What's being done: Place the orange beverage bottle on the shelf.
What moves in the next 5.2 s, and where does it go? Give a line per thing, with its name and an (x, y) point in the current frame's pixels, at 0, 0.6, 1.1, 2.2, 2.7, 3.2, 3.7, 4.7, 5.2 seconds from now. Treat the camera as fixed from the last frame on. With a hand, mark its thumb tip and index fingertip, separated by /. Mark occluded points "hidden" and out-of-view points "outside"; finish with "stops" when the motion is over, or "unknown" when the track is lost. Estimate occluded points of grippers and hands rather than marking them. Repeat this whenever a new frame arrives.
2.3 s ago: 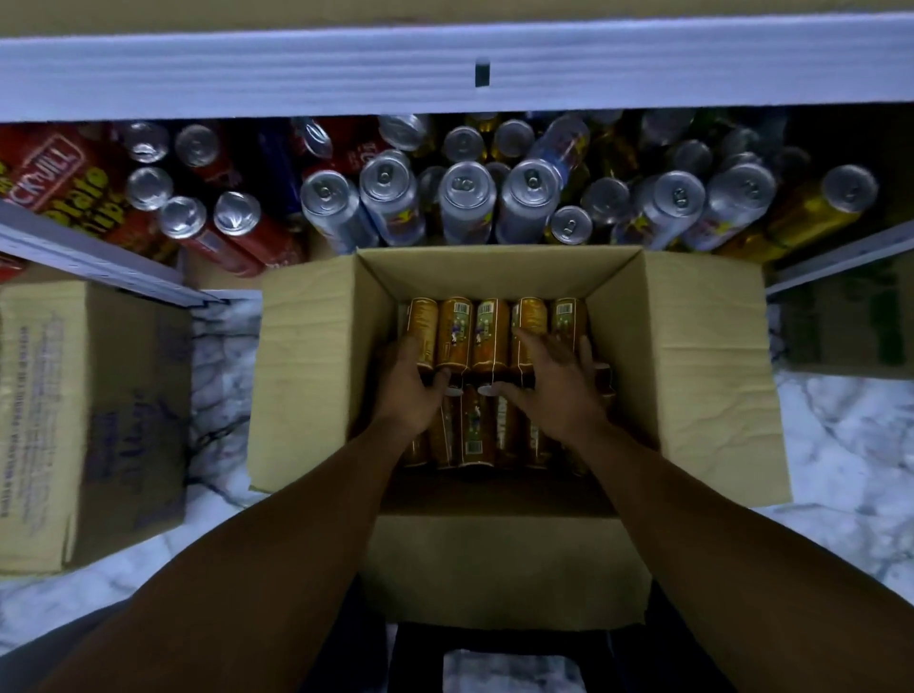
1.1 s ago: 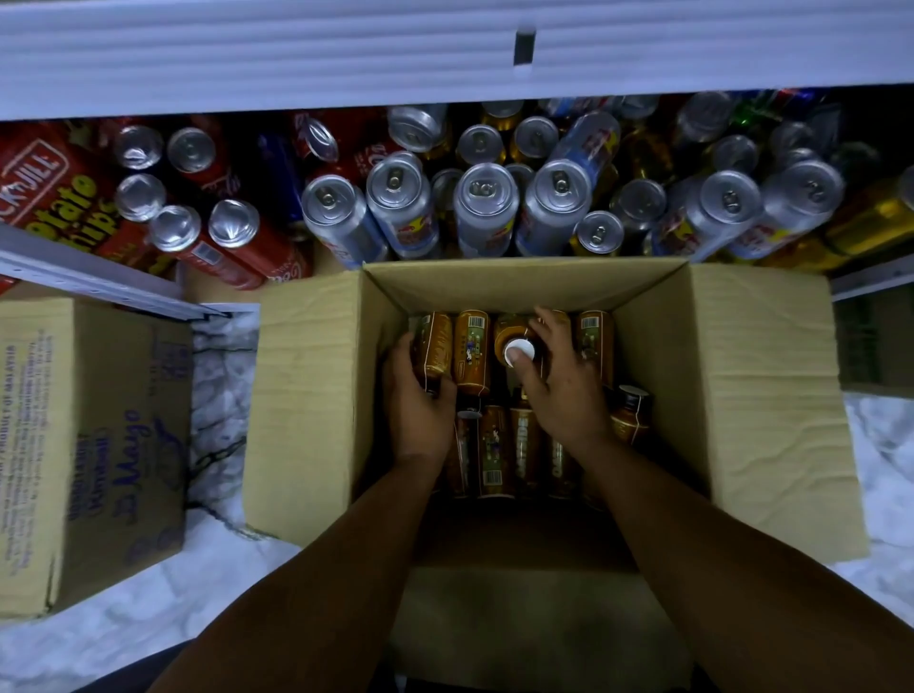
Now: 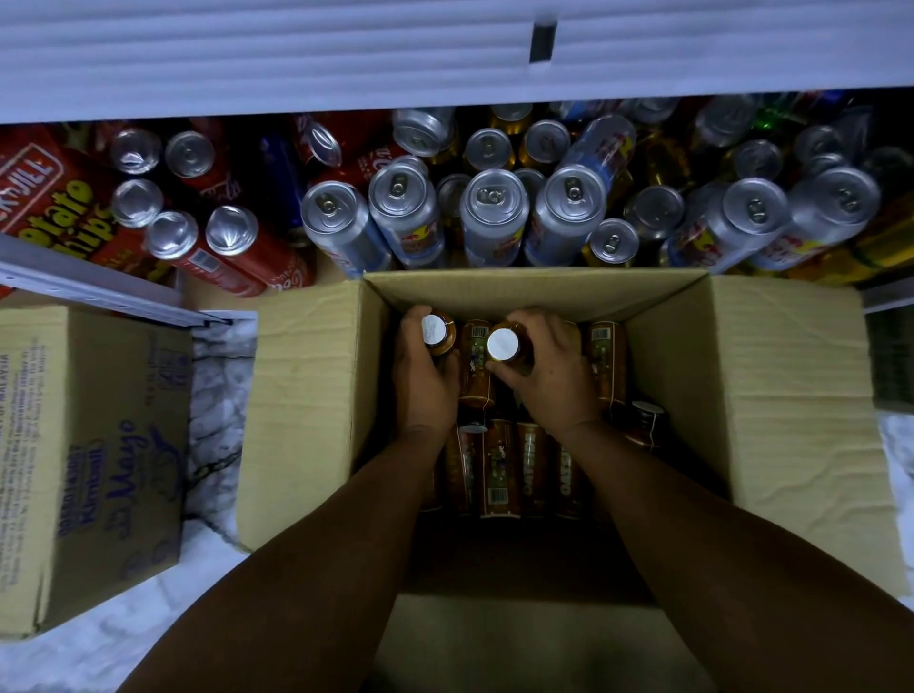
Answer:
orange Oatside bottle: (438, 343) (449, 382) (454, 499) hidden hidden hidden hidden hidden hidden
orange Oatside bottle: (507, 346) (545, 399) (614, 563) hidden hidden hidden hidden hidden hidden
left hand: (453, 355)/(426, 311) (467, 376)/(439, 303) (484, 480)/(430, 374) unknown
right hand: (491, 363)/(508, 324) (543, 358)/(564, 319) (603, 474)/(626, 411) unknown

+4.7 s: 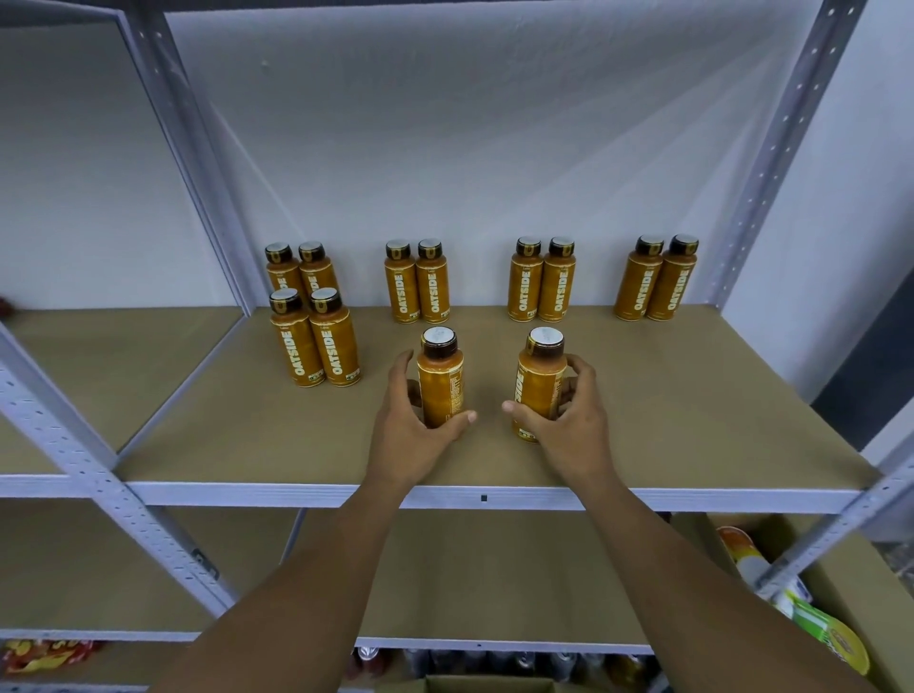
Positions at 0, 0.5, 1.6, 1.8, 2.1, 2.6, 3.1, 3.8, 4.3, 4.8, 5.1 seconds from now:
orange Oatside bottle: (441, 381) (439, 379) (440, 375) (440, 374) (441, 374) (441, 374) (442, 376) (458, 378) stops
orange Oatside bottle: (538, 383) (536, 383) (535, 383) (535, 383) (534, 383) (533, 381) (528, 378) (516, 378) stops

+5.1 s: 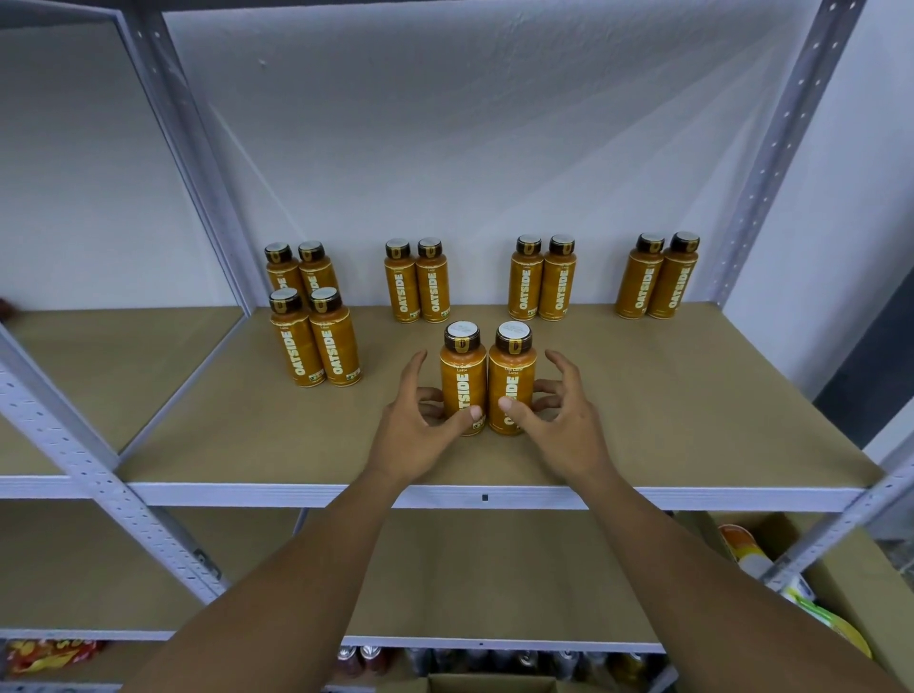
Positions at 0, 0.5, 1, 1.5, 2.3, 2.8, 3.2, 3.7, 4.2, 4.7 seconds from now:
orange Oatside bottle: (463, 377) (462, 375) (442, 346) (439, 334) stops
orange Oatside bottle: (511, 377) (509, 375) (484, 345) (479, 334) stops
left hand: (479, 405)/(420, 346) (476, 383)/(446, 309) (457, 355)/(429, 288) (452, 345)/(425, 280) (460, 363)/(406, 291) (465, 420)/(445, 396) (474, 526)/(461, 482) outside/(448, 676) outside outside
right hand: (502, 396)/(550, 347) (496, 384)/(526, 311) (470, 354)/(495, 293) (463, 343)/(489, 283) (464, 353)/(506, 287) (487, 412)/(503, 390) (507, 517)/(521, 473) outside/(545, 660) outside outside

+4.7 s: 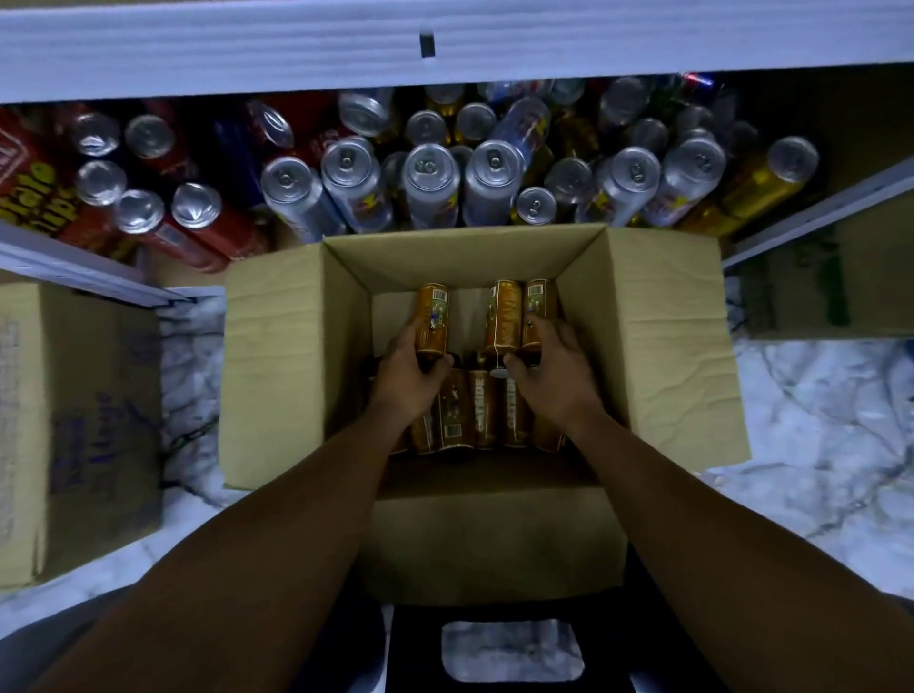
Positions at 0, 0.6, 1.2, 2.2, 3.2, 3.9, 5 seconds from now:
orange Oatside bottle: (431, 323) (435, 316) (446, 340) (414, 574) hidden hidden hidden
orange Oatside bottle: (547, 427) (547, 427) (522, 391) (554, 411) hidden hidden hidden
left hand: (449, 355)/(420, 312) (449, 347)/(401, 304) (444, 366)/(401, 313) (429, 342)/(394, 282) unknown
right hand: (508, 356)/(531, 310) (519, 358)/(536, 310) (500, 394)/(513, 344) (533, 342)/(563, 278) unknown

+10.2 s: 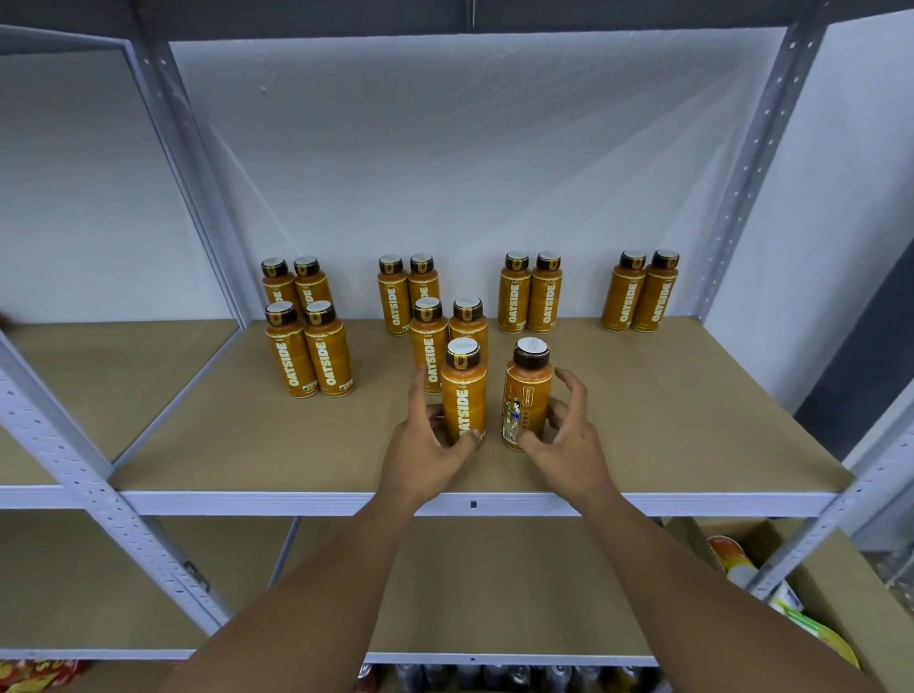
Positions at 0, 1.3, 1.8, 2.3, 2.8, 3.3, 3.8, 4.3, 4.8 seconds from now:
orange Oatside bottle: (464, 391) (463, 392) (467, 391) (469, 392) (469, 394) (497, 388) (559, 358) (562, 341) (562, 340)
orange Oatside bottle: (527, 391) (523, 391) (520, 392) (515, 392) (514, 393) (540, 389) (598, 358) (600, 341) (599, 339)
left hand: (482, 430)/(423, 363) (482, 429)/(423, 364) (487, 430)/(426, 363) (487, 430)/(428, 364) (485, 413)/(432, 341) (505, 389)/(489, 321) (568, 359)/(554, 298) (573, 342)/(556, 285) (571, 342)/(554, 285)
right hand: (515, 433)/(555, 370) (507, 429)/(551, 372) (508, 429)/(552, 372) (499, 429)/(549, 372) (501, 412)/(547, 357) (529, 388)/(553, 325) (591, 361)/(612, 306) (592, 345)/(613, 293) (592, 342)/(613, 293)

